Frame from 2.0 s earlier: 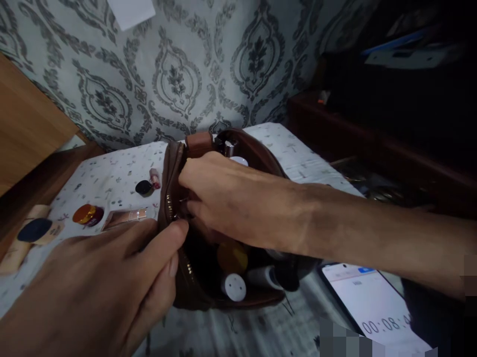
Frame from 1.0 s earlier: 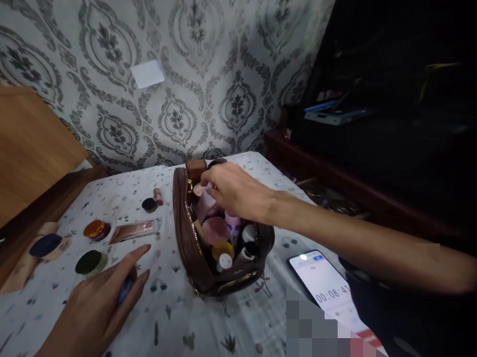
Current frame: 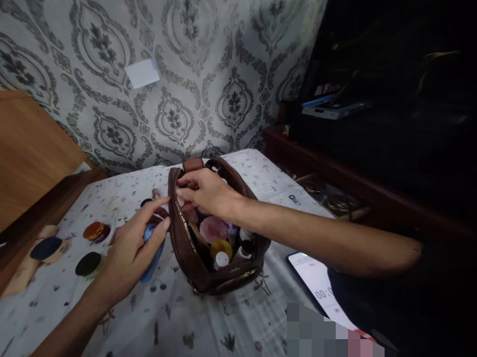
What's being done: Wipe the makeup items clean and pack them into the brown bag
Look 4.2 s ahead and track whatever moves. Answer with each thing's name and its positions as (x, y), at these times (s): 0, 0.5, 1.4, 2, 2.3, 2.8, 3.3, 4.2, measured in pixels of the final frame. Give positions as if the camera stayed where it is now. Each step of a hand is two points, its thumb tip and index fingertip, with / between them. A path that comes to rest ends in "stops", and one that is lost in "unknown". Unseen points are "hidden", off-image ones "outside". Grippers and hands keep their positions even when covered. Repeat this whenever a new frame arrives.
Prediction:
blue cloth: (152, 250) (147, 229) hidden hidden hidden hidden hidden hidden
left hand: (167, 218)/(169, 199) (165, 205)/(170, 189) (165, 209)/(181, 199) (162, 206)/(173, 205) (169, 207)/(183, 204) (160, 211)/(182, 202) (163, 205)/(179, 199) (157, 209)/(179, 197)

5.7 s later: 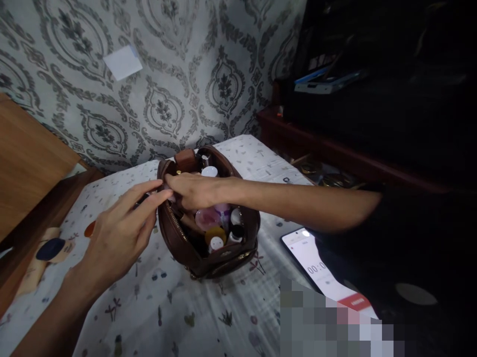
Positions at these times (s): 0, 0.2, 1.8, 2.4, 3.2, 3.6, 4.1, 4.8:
blue cloth: hidden hidden (91, 257) (144, 204) (143, 203) (138, 297) (144, 288) (129, 273)
small pink bottle with silver cap: hidden hidden (144, 194) (142, 188) (140, 182) (138, 262) (146, 262) (140, 273)
left hand: (152, 208)/(171, 194) (152, 208)/(171, 194) (99, 223)/(104, 213) (148, 188)/(148, 186) (147, 187)/(144, 176) (149, 252)/(149, 239) (145, 268)/(142, 245) (133, 263)/(133, 253)
right hand: (182, 201)/(169, 195) (186, 201)/(173, 196) (178, 237)/(219, 261) (134, 317)/(134, 322) (149, 293)/(141, 290) (149, 279)/(148, 266) (149, 272)/(153, 255) (141, 278)/(146, 261)

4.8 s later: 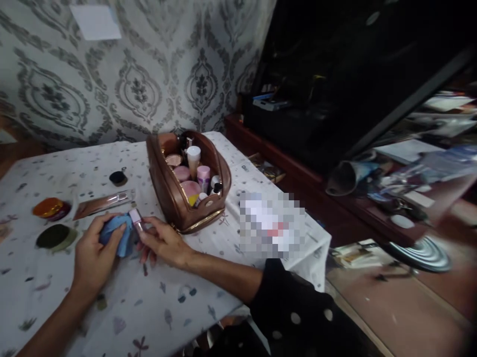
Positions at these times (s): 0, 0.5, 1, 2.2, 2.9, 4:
blue cloth: (118, 233) (123, 242) (104, 239) (111, 246) (116, 246) (118, 245)
small pink bottle with silver cap: (138, 223) (139, 222) (129, 237) (125, 230) (124, 231) (129, 238)
left hand: (123, 223)/(119, 217) (129, 232)/(130, 226) (111, 228)/(109, 223) (117, 238)/(119, 231) (124, 242)/(126, 235) (126, 243)/(130, 238)
right hand: (133, 234)/(133, 224) (136, 235)/(135, 221) (129, 251)/(121, 236) (129, 230)/(134, 233) (129, 231)/(135, 235) (130, 234)/(134, 237)

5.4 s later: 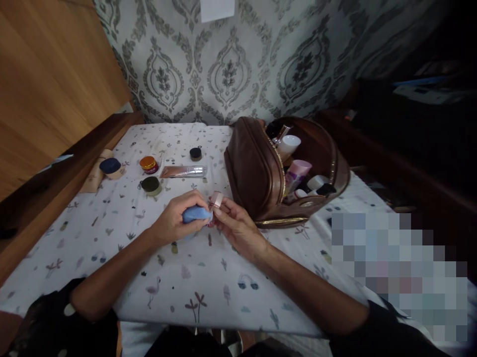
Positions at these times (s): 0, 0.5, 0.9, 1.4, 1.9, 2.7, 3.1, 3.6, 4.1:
blue cloth: (195, 214) (188, 223) (190, 214) (190, 226) (200, 241) (193, 239) (192, 240) (192, 241) (189, 236)
small pink bottle with silver cap: (215, 206) (218, 205) (209, 218) (208, 222) (206, 218) (292, 149) (315, 140) hidden hidden
left hand: (210, 219)/(209, 216) (204, 223)/(199, 215) (197, 194)/(201, 197) (203, 200)/(200, 205) (209, 208)/(214, 211) (213, 211)/(212, 220) (213, 212)/(214, 223) (213, 215)/(214, 224) (208, 206)/(209, 216)
right hand: (214, 209)/(211, 202) (217, 205)/(217, 205) (206, 218)/(205, 218) (208, 235)/(207, 225) (205, 230)/(201, 216) (285, 165)/(293, 140) (322, 149)/(320, 140) (318, 152)/(317, 153) (247, 174)/(266, 197)

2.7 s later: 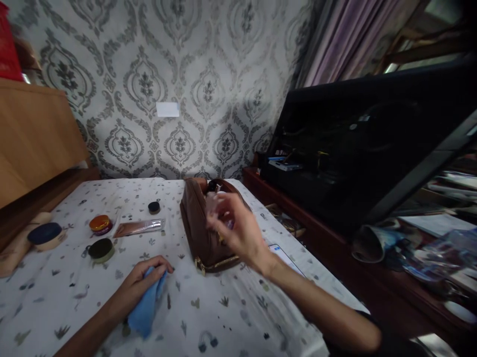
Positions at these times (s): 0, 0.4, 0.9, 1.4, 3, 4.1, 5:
blue cloth: (148, 302) (147, 303) (147, 305) (143, 300) (106, 235) (46, 287) (150, 295)
small pink bottle with silver cap: (213, 208) (231, 197) hidden hidden hidden hidden hidden
cream jar with navy lid: (46, 236) (46, 236) (46, 236) (46, 236) (46, 236) (63, 256) (158, 256)
left hand: (167, 263)/(169, 274) (168, 265)/(170, 277) (168, 267)/(170, 278) (163, 260)/(166, 270) (108, 216)/(101, 217) (72, 250)/(56, 245) (157, 264)/(155, 237)
right hand: (211, 219)/(213, 203) (235, 203)/(233, 197) (234, 205)/(235, 205) (187, 229)/(202, 244) (161, 258)/(154, 256) (159, 261)/(150, 259) (171, 233)/(158, 256)

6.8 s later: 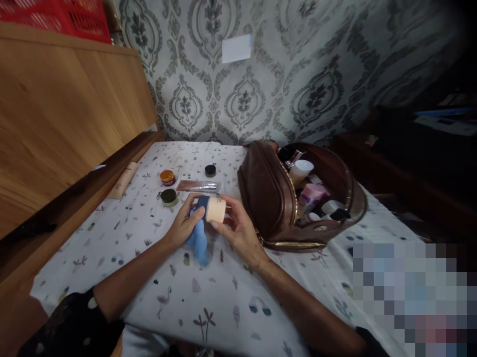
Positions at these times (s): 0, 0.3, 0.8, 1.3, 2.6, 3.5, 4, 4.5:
blue cloth: (199, 240) (201, 239) (200, 240) (198, 236) (197, 238) (212, 222) (249, 173) (246, 181)
cream jar with navy lid: (212, 208) (216, 209) (217, 211) (217, 210) (208, 216) (232, 193) (297, 131) (277, 153)
left hand: (204, 205)/(206, 200) (208, 211)/(207, 197) (210, 213)/(211, 200) (208, 211)/(207, 193) (203, 211)/(208, 205) (226, 169)/(230, 174) (276, 144)/(271, 154) (272, 156)/(269, 157)
right hand: (211, 220)/(219, 198) (218, 213)/(220, 199) (221, 209)/(220, 204) (226, 203)/(220, 208) (211, 220)/(211, 219) (232, 212)/(245, 160) (297, 131)/(304, 112) (282, 159)/(276, 143)

